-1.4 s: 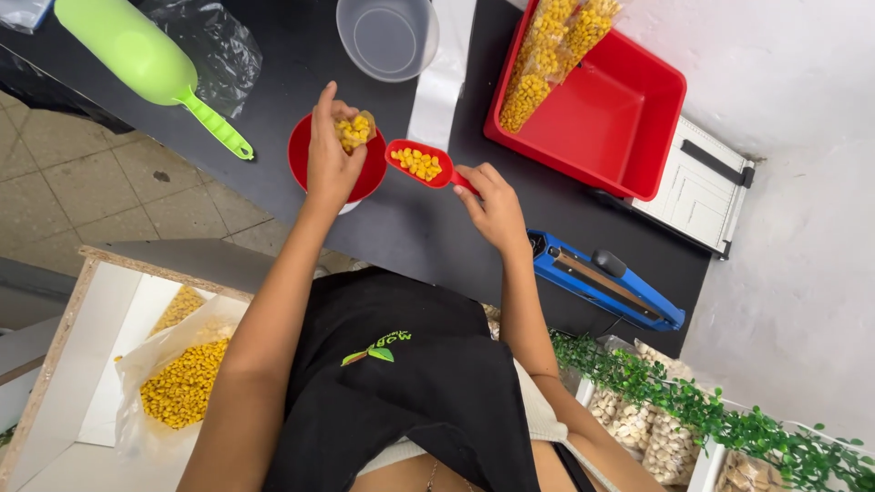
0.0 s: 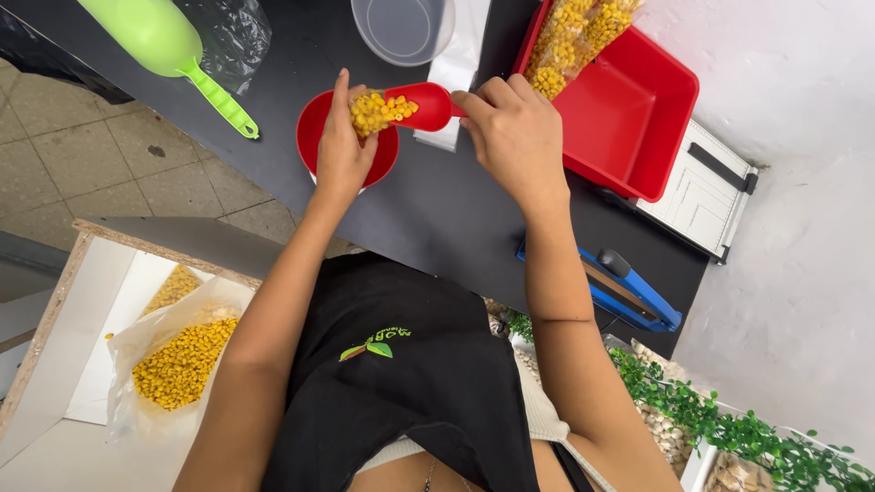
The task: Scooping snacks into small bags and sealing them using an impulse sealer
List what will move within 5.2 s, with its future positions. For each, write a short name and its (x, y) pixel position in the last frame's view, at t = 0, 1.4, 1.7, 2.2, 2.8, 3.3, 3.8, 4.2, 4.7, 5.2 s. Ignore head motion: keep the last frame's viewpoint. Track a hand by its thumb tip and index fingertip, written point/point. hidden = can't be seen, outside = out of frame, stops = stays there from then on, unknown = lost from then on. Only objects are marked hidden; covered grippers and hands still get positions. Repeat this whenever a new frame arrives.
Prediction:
small red scoop: (422, 107) (406, 79) (391, 88) (382, 84) (395, 75) (392, 77) (399, 79) (400, 67) (374, 57) (431, 84)
small clear bag filled with yellow snacks: (368, 115) (365, 108) (359, 118) (357, 120) (353, 117) (352, 117) (355, 125) (351, 129) (348, 122) (354, 118)
left hand: (374, 132)/(341, 72) (365, 127)/(376, 77) (370, 112)/(379, 83) (371, 98)/(378, 84) (361, 93)/(368, 88) (357, 88)/(362, 83) (353, 86)/(359, 88) (360, 84)/(363, 90) (345, 84)/(342, 51) (241, 123)/(228, 94)
right hand: (466, 112)/(461, 96) (386, 124)/(406, 96) (381, 106)/(395, 106) (374, 97)/(383, 106) (369, 94)/(376, 91) (367, 94)/(376, 86) (370, 93)/(380, 87) (376, 91)/(381, 91) (378, 87)/(384, 88) (421, 107)/(429, 107)

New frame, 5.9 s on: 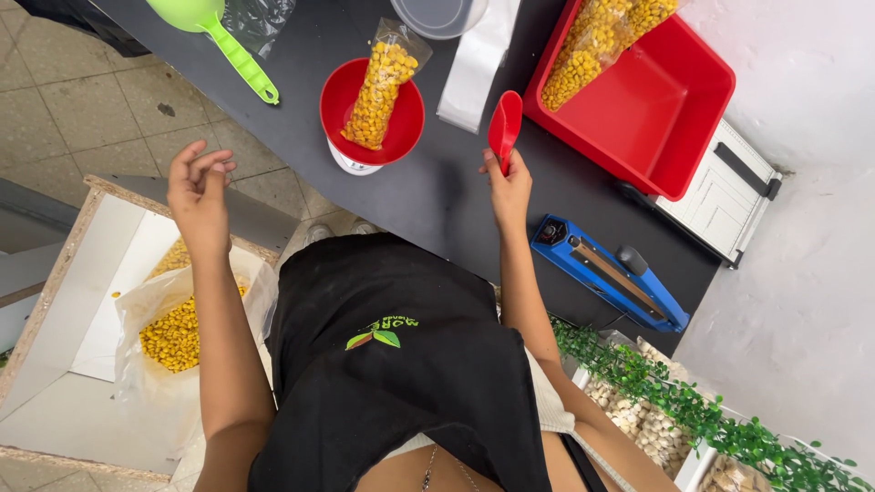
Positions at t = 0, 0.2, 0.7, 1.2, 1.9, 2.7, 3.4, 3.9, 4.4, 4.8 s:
small red scoop: (506, 131) (494, 102) (408, 22) (494, 24) (727, 15) (697, 15) (743, 135) (565, 174) (404, 212) (262, 303)
small clear bag filled with yellow snacks: (383, 89) (383, 89) (377, 94) (406, 66) (658, 54) (626, 43) (613, 48) (613, 48) (613, 48) hidden
small clear plastic bag: hidden hidden hidden hidden hidden hidden (469, 99) (493, 210) (299, 322) (218, 424)
left hand: (217, 166)/(202, 144) (228, 170)/(215, 146) (264, 194)/(257, 176) (303, 185)/(304, 168) (392, 212)/(399, 205) (464, 132)/(478, 114) (470, 123)/(466, 127) (468, 201)/(472, 201) (250, 339)/(250, 335) outside/(162, 481)
right hand: (486, 150)/(483, 153) (474, 122)/(470, 142) (388, 68)/(400, 56) (439, 31)/(444, 36) (706, 32)/(700, 41) (667, 17)/(675, 7) (693, 146)/(701, 153) (523, 186)/(533, 204) (360, 292)/(395, 271) (251, 373)/(281, 346)

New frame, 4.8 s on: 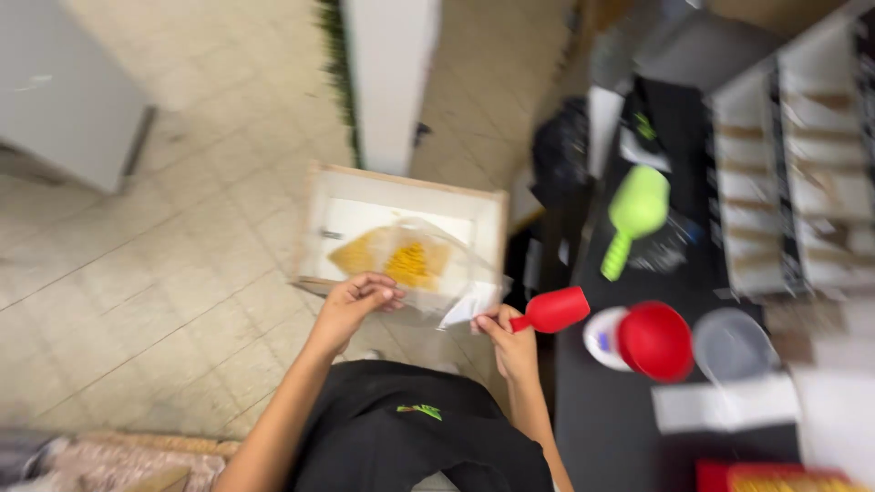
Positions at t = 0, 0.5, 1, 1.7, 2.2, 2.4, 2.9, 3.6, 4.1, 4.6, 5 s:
small red scoop: (554, 310) (457, 279) (426, 277) (435, 260) (452, 271) (432, 264) (428, 245) (434, 239) (425, 255) (436, 245) (431, 257)
small clear plastic bag: (444, 307) (386, 305) (397, 304) (417, 299) (411, 300) (412, 297) (419, 297) (419, 293) (420, 299) (434, 309) (415, 294)
left hand: (391, 294)/(395, 282) (301, 318)/(305, 306) (392, 313)/(393, 306) (408, 301)/(414, 297) (403, 307)/(396, 302) (402, 296)/(400, 287) (419, 311)/(410, 295) (417, 305)/(410, 279) (407, 297)/(408, 288) (431, 302)/(432, 297) (404, 278)/(399, 277)
right hand: (480, 319)/(511, 333) (391, 309)/(428, 311) (387, 311)/(415, 309) (429, 289)/(435, 292) (412, 308)/(438, 311) (403, 309)/(431, 308) (424, 287)/(430, 280) (432, 283)/(432, 275) (425, 302)/(433, 297) (430, 275)/(442, 283) (418, 303)/(424, 295)

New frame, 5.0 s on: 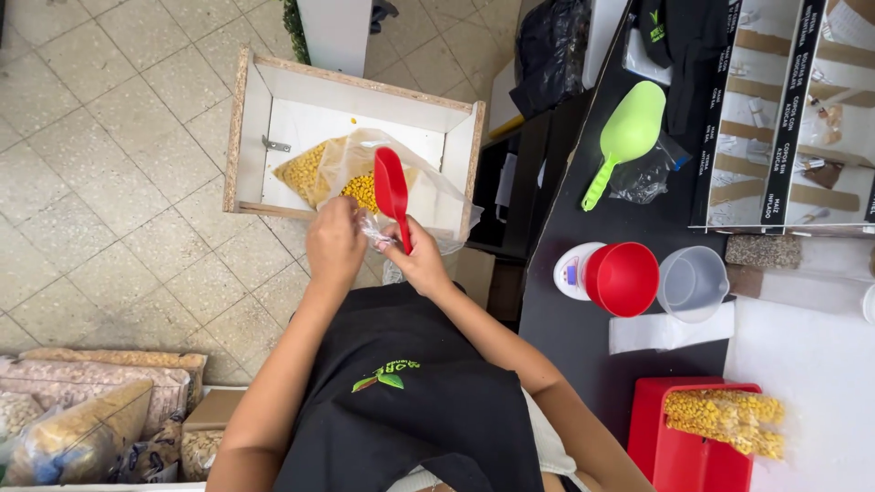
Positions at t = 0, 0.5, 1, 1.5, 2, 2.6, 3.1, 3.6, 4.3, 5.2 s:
small red scoop: (392, 190) (409, 177) (389, 189) (391, 198) (402, 179) (396, 181) (391, 177) (394, 181) (390, 200) (410, 180)
small clear plastic bag: (375, 232) (395, 234) (397, 235) (397, 244) (400, 235) (385, 234) (389, 225) (392, 228) (401, 234) (375, 211)
left hand: (361, 213)/(355, 213) (388, 242)/(383, 230) (386, 233)/(387, 221) (379, 241)/(380, 228) (389, 249)/(391, 245) (376, 247)/(383, 230) (382, 245)/(384, 226) (378, 235)/(382, 235) (393, 236)/(390, 227) (376, 225)/(376, 220)
right hand: (377, 244)/(385, 234) (394, 218)/(406, 225) (392, 223)/(404, 212) (408, 237)/(411, 228) (403, 225)/(410, 219) (383, 245)/(391, 215) (394, 233)/(400, 211) (401, 221)/(412, 224) (401, 234)/(412, 232) (417, 216)/(424, 216)

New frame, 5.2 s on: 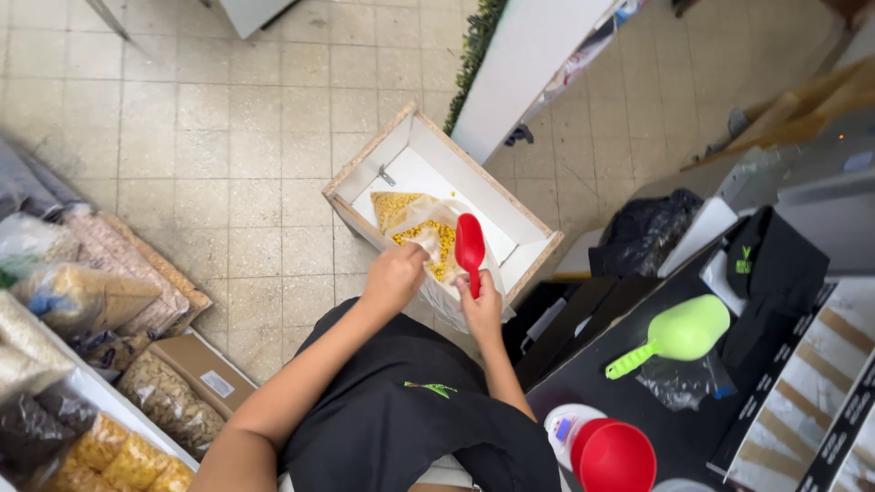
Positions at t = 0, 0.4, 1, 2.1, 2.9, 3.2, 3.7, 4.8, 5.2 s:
small red scoop: (470, 247) (461, 282) (441, 246) (471, 275) (466, 285) (467, 285) (467, 283) (449, 257) (448, 260)
small clear plastic bag: (428, 256) (403, 245) (415, 245) (431, 243) (438, 277) (441, 282) (448, 279) (440, 264) (438, 263)
left hand: (421, 266)/(424, 263) (395, 243)/(407, 238) (395, 259)/(406, 254) (425, 246)/(435, 239) (441, 276)/(454, 267) (442, 277)/(457, 267) (441, 281)/(457, 272) (435, 263)/(440, 262) (432, 262)/(444, 259)
right hand: (458, 278)/(463, 281) (476, 298)/(478, 298) (431, 260)/(433, 260) (473, 299)/(480, 282) (476, 305)/(479, 292) (480, 300)/(481, 297) (476, 291)/(482, 298) (455, 261)/(462, 268) (455, 265)/(461, 269)

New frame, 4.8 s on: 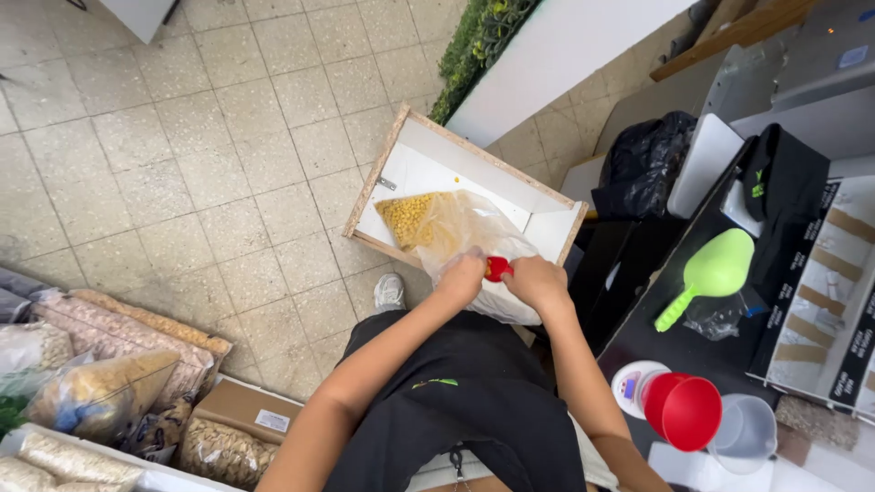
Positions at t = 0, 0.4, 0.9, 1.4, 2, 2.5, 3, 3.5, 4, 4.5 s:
small red scoop: (496, 269) (497, 273) (496, 270) (502, 268) (522, 285) (498, 266) (502, 264) (507, 262) (534, 273) (495, 274)
small clear plastic bag: (479, 269) (477, 270) (477, 261) (477, 262) (482, 265) (484, 263) (484, 271) (497, 271) (477, 260) (473, 261)
left hand: (474, 270)/(478, 266) (471, 271)/(481, 263) (475, 271)/(479, 254) (477, 269)/(481, 261) (478, 261)/(486, 251) (476, 269)/(487, 254) (466, 265)/(477, 262) (489, 275)/(496, 266) (463, 265)/(469, 255) (466, 253)/(469, 244)
right hand: (506, 275)/(510, 275) (508, 279)/(509, 277) (503, 278)/(502, 271) (512, 269)/(513, 269) (524, 270)/(517, 272) (494, 264)/(501, 266) (497, 262)/(502, 267) (498, 269)/(509, 265) (523, 265)/(518, 262) (489, 265)/(484, 263)

